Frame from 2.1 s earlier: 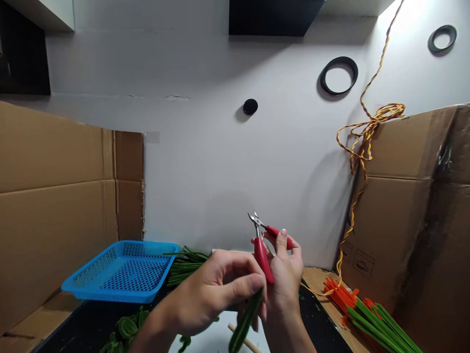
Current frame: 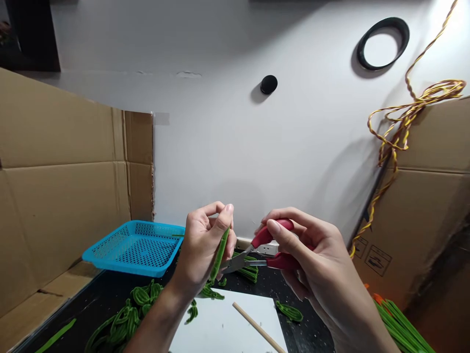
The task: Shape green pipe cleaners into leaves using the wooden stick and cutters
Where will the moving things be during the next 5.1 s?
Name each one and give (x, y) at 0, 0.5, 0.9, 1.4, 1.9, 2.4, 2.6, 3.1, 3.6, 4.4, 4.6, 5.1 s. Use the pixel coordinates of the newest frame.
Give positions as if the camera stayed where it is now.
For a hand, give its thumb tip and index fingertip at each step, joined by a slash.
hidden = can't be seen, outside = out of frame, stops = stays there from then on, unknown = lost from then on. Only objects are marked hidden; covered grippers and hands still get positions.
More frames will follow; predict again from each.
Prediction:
red-handled wire cutters: (263, 251) (258, 252) (255, 249) (254, 253) (252, 246) (252, 246) (250, 244) (251, 247) (253, 250) (250, 249) (250, 249) (266, 235)
folded green pipe cleaner: (220, 254) (219, 252) (216, 251) (223, 256) (217, 248) (212, 240) (215, 242) (218, 252) (223, 260) (222, 251) (221, 249) (218, 241)
left hand: (236, 202)/(228, 228) (238, 203)/(231, 228) (239, 204)/(230, 227) (240, 205)/(227, 227) (234, 200)/(223, 224) (228, 196)/(218, 223) (229, 197)/(220, 225) (238, 205)/(225, 229) (252, 215)/(238, 238) (240, 206)/(232, 229) (238, 204)/(230, 227) (229, 198)/(227, 223)
right hand: (266, 215)/(265, 230) (261, 218)/(258, 229) (262, 216)/(262, 224) (259, 221)/(256, 228) (258, 214)/(258, 225) (258, 212)/(259, 225) (258, 212)/(257, 225) (261, 216)/(254, 225) (264, 221)/(256, 225) (260, 215)/(256, 226) (259, 215)/(256, 226) (276, 207)/(272, 214)

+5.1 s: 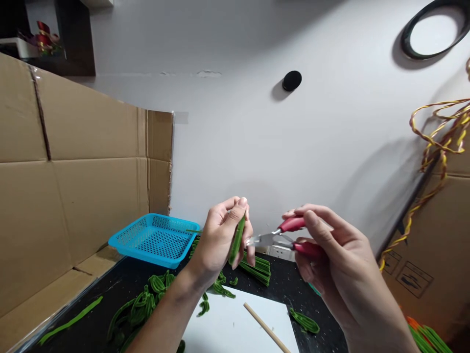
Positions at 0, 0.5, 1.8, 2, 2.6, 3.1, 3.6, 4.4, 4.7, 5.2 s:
red-handled wire cutters: (289, 237) (322, 214) (337, 228) (341, 227) (335, 230) (344, 234) (353, 239) (298, 244) (288, 243) (278, 242)
folded green pipe cleaner: (237, 239) (237, 242) hidden hidden hidden hidden hidden (234, 218) (230, 216) (226, 213)
left hand: (250, 197)/(247, 221) (256, 198)/(255, 217) (261, 207)/(269, 211) (259, 204)/(270, 209) (265, 204)/(270, 211) (268, 214)/(279, 215) (276, 219)/(286, 226) (239, 189)/(240, 191) (235, 184)/(234, 185) (227, 184)/(229, 183)
right hand: (303, 209)/(295, 216) (310, 219)/(337, 205) (324, 222)/(352, 224) (328, 221)/(354, 222) (327, 223)/(355, 225) (331, 225)/(362, 220) (333, 244)/(366, 231) (292, 259)/(305, 248) (278, 259)/(290, 250) (267, 257)/(280, 246)

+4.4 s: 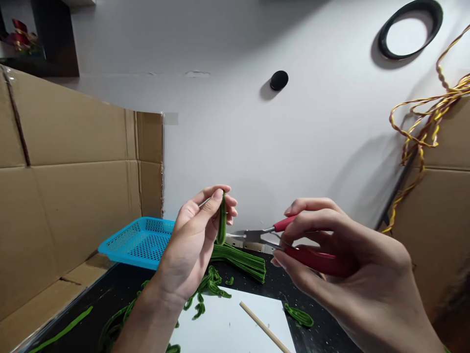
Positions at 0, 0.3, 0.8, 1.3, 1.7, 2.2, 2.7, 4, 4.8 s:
red-handled wire cutters: (283, 240) (273, 240) (263, 240) (252, 240) (252, 235) (238, 271) (250, 240) (233, 254) (241, 246)
folded green pipe cleaner: (222, 218) (217, 216) (213, 213) (210, 212) (213, 209) (214, 213) (214, 216) (219, 213) (212, 206)
left hand: (226, 188)/(228, 191) (221, 184)/(221, 185) (214, 185)/(216, 183) (211, 189)/(211, 185) (208, 183)/(208, 183) (210, 182)/(208, 181) (213, 186)/(211, 188) (219, 187)/(216, 189) (208, 189)/(205, 190)
right hand: (277, 255)/(289, 244) (265, 256)/(275, 247) (253, 255)/(266, 243) (239, 256)/(251, 242) (246, 248)/(250, 219) (228, 313)/(236, 271) (235, 231)/(245, 230) (232, 266)/(223, 251) (241, 239)/(253, 234)

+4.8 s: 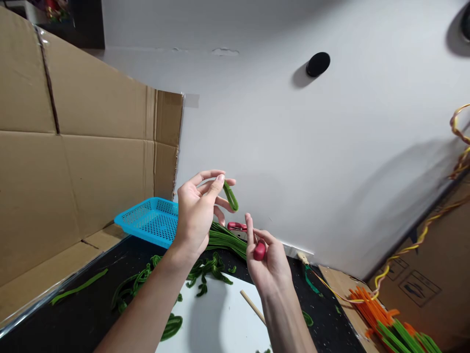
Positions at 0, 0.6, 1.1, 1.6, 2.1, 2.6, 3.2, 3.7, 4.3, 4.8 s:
red-handled wire cutters: (252, 238) (279, 231) (275, 215) (281, 211) (284, 217) (282, 218) (302, 226) (297, 206) (337, 229) (344, 231)
folded green pipe cleaner: (230, 194) (234, 206) (236, 203) (240, 206) (244, 211) (248, 215) (260, 228) (253, 216) (237, 214) (243, 211)
left hand: (228, 176)/(224, 177) (256, 200)/(252, 213) (260, 191)/(265, 203) (265, 195)/(270, 210) (275, 203)/(284, 214) (276, 210)/(273, 222) (295, 223)/(280, 232) (283, 208)/(271, 216) (246, 207)/(245, 204) (252, 216)/(252, 209)
right hand: (252, 231)/(266, 229) (285, 223)/(284, 207) (268, 217)/(269, 201) (271, 212)/(274, 198) (274, 209)/(275, 203) (271, 211)/(271, 207) (300, 214)/(295, 214) (295, 215)/(286, 194) (321, 209)/(309, 216) (325, 223)/(311, 223)

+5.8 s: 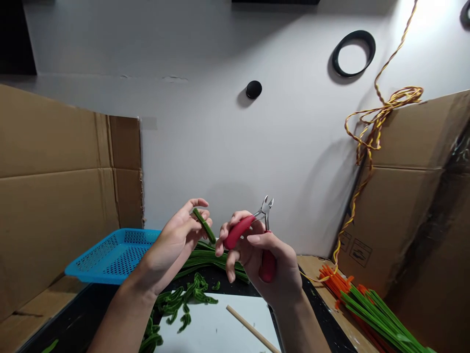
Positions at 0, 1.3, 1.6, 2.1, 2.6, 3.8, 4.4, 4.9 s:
red-handled wire cutters: (255, 232) (239, 237) (229, 247) (226, 259) (226, 261) (226, 264) (225, 259) (227, 262)
folded green pipe cleaner: (204, 226) (212, 207) (204, 212) (198, 221) (200, 226) (194, 228) stops
left hand: (206, 227)/(205, 207) (207, 207)/(206, 205) (193, 205)/(197, 205) (189, 209)/(191, 212) (190, 211)/(193, 217) (190, 209)/(190, 217) (187, 208)/(187, 216) (188, 204)/(192, 206)
right hand: (251, 238)/(235, 226) (227, 250)/(216, 241) (227, 275)/(205, 261) (220, 281)/(206, 275) (228, 282)/(220, 279) (216, 276)/(230, 280) (219, 270)/(232, 274) (224, 272)/(234, 275)

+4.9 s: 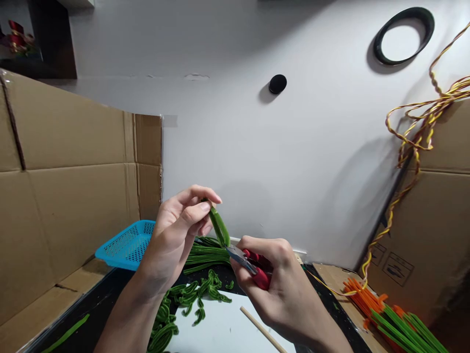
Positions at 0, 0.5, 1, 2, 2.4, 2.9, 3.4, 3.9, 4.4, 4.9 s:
red-handled wire cutters: (250, 265) (255, 263) (249, 257) (243, 253) (245, 256) (251, 259) (250, 258) (252, 256) (280, 238) (274, 242)
folded green pipe cleaner: (219, 226) (223, 210) (215, 204) (221, 205) (222, 213) (231, 219) (231, 214) (219, 212) (222, 210) (239, 229)
left hand: (213, 201)/(218, 204) (230, 206)/(233, 201) (228, 205)/(234, 218) (232, 206)/(236, 217) (234, 206)/(236, 211) (242, 213)/(246, 211) (241, 207)/(246, 206) (232, 211)/(241, 217) (232, 204)/(238, 200) (251, 232)/(247, 199)
right hand: (245, 274)/(258, 279) (236, 263)/(252, 282) (233, 253)/(259, 272) (226, 249)/(248, 267) (227, 252)/(251, 269) (234, 259)/(256, 272) (229, 252)/(240, 265) (231, 252)/(257, 268) (252, 233)/(245, 244) (246, 244)/(248, 250)

